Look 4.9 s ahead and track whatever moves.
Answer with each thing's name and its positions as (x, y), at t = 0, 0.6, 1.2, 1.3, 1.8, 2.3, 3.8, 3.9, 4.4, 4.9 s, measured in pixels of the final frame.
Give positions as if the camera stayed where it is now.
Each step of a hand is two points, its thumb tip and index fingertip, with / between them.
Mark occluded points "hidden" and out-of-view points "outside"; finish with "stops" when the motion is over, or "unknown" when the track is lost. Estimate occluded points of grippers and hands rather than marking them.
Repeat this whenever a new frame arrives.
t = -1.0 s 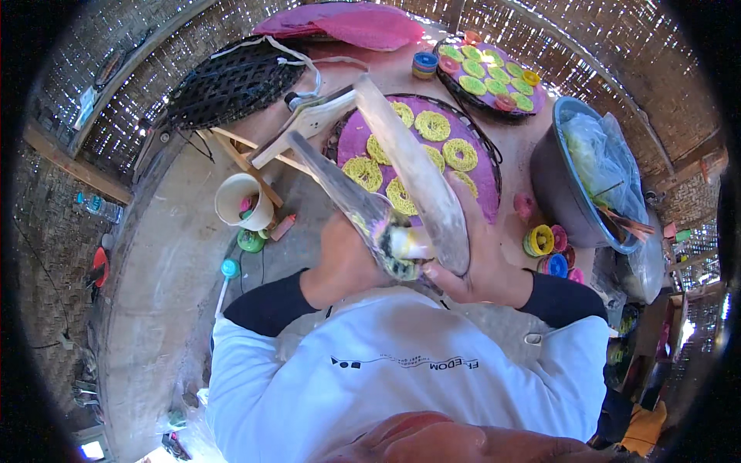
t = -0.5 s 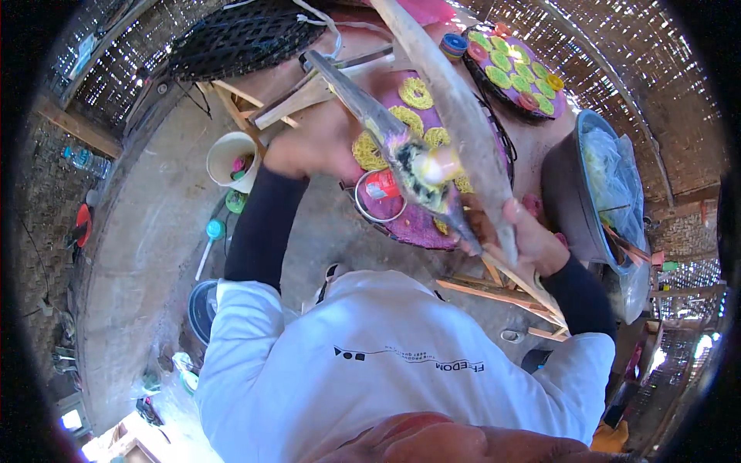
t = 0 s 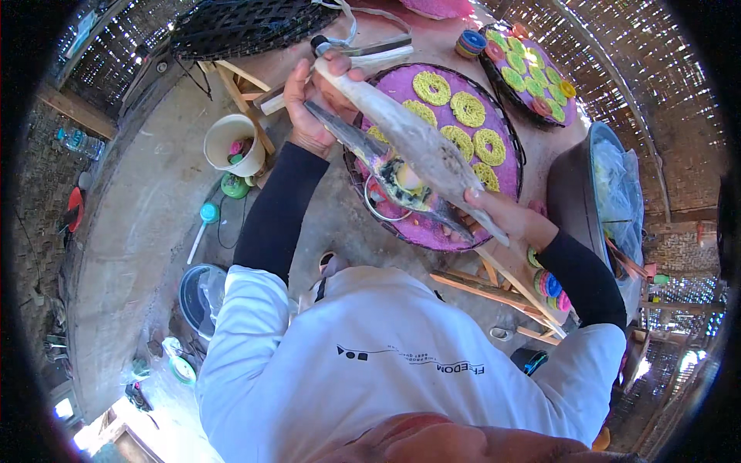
grey wooden dough press with red barrel: (419, 162) (421, 163) (403, 168) (405, 161) (396, 133) (285, 127) (291, 122) (282, 121) (327, 134) (473, 187)
white plastic ring mold: (388, 196) (388, 196) (388, 196) (388, 196) (388, 196) (390, 192) (458, 178) (516, 189) (511, 248) (515, 248)
left hand: (291, 64)/(327, 56) (320, 84)/(340, 81) (303, 94)/(317, 90) (304, 89)/(329, 83) (401, 167)/(388, 111) (304, 144)/(288, 131) (297, 150)/(295, 134) (290, 150)/(289, 131) (345, 158)/(337, 143) (449, 196)/(454, 158)
right hand: (464, 189)/(439, 201) (470, 192)/(460, 193) (446, 201)/(456, 206) (454, 202)/(465, 203) (453, 188)/(433, 184) (401, 215)/(414, 174) (452, 209)/(482, 154) (500, 212)/(535, 169) (493, 257)/(528, 239) (475, 272)/(475, 240)

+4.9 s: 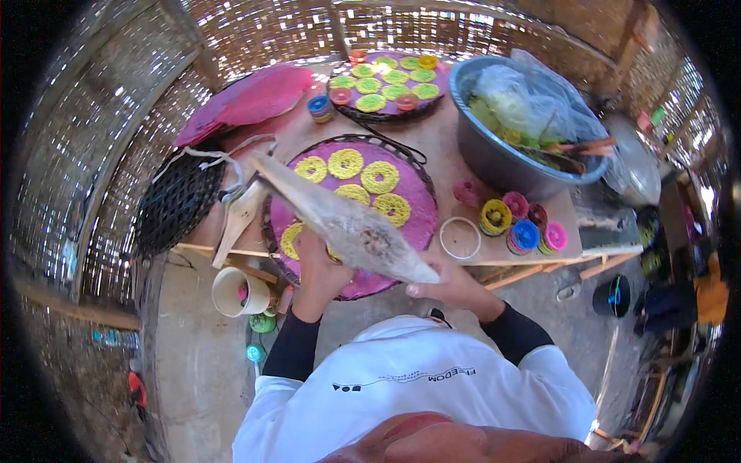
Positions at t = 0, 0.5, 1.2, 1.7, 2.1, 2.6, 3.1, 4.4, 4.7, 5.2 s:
grey wooden dough press with red barrel: (353, 231) (285, 112) (243, 107) stops
pale wooden dough press with black nozzle: (241, 211) (241, 211) (254, 215) (239, 207) (286, 204) (300, 207) (293, 198) (277, 175) (315, 235) (295, 261)
left hand: (353, 248)/(332, 220) (227, 234)/(216, 227) (229, 223)/(232, 213) (257, 233)/(244, 206) (175, 190)/(194, 183) (209, 195)/(222, 203) (201, 186)/(213, 196) (292, 207)/(273, 171) (324, 225)/(325, 205) (312, 276)/(316, 248)
right hand: (407, 292)/(400, 264) (316, 139)/(330, 119) (245, 135)/(252, 114) (274, 248)/(293, 243) (322, 206)/(350, 231) (327, 204)/(362, 226) (317, 199)/(356, 210) (306, 175)/(338, 183) (315, 138)/(325, 110) (330, 316)/(307, 257)

